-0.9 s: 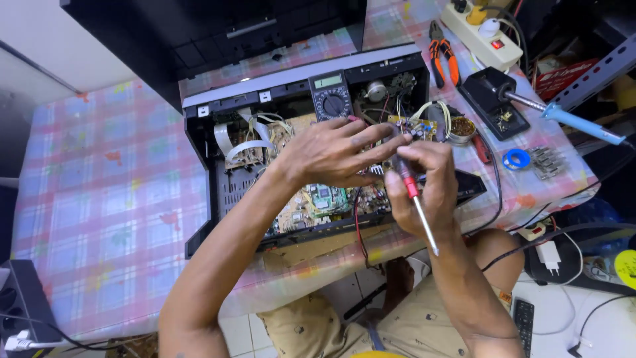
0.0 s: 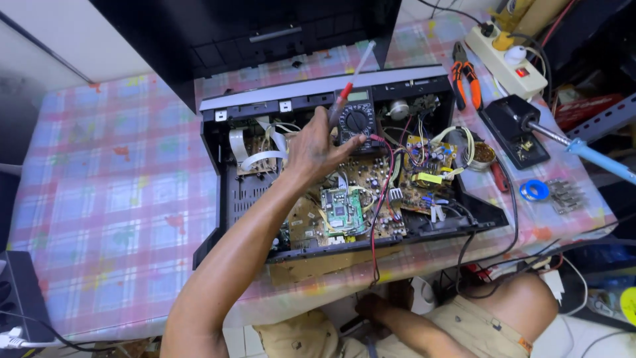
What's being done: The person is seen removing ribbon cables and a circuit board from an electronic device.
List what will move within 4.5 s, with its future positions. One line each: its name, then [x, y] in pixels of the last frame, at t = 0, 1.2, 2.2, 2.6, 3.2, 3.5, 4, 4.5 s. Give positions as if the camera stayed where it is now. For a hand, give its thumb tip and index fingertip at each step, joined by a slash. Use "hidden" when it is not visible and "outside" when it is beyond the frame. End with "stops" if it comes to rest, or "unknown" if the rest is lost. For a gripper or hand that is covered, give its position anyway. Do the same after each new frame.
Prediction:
red and clear handled screwdriver: [345, 94] [209, 174] [404, 142] [385, 119] [389, 117] [390, 116] [281, 59] [79, 75]
black digital multimeter with leads: [356, 119] [253, 209] stops
small yellow circuit board with wires: [429, 174] [429, 174] [429, 174] [438, 179] [508, 167] [611, 165] [472, 172] [279, 159]
left hand: [362, 140]/[333, 131] [238, 212]/[226, 217] [386, 181]/[362, 169] [374, 154]/[356, 148] [382, 155]/[360, 149] [384, 151]/[360, 147] [280, 94]/[304, 107] [100, 113]/[152, 88]
right hand: [364, 308]/[366, 309] outside [482, 194]/[477, 191] [466, 162]/[468, 169] [609, 152]/[576, 163] outside [573, 93]/[524, 104] [315, 96]/[287, 94]

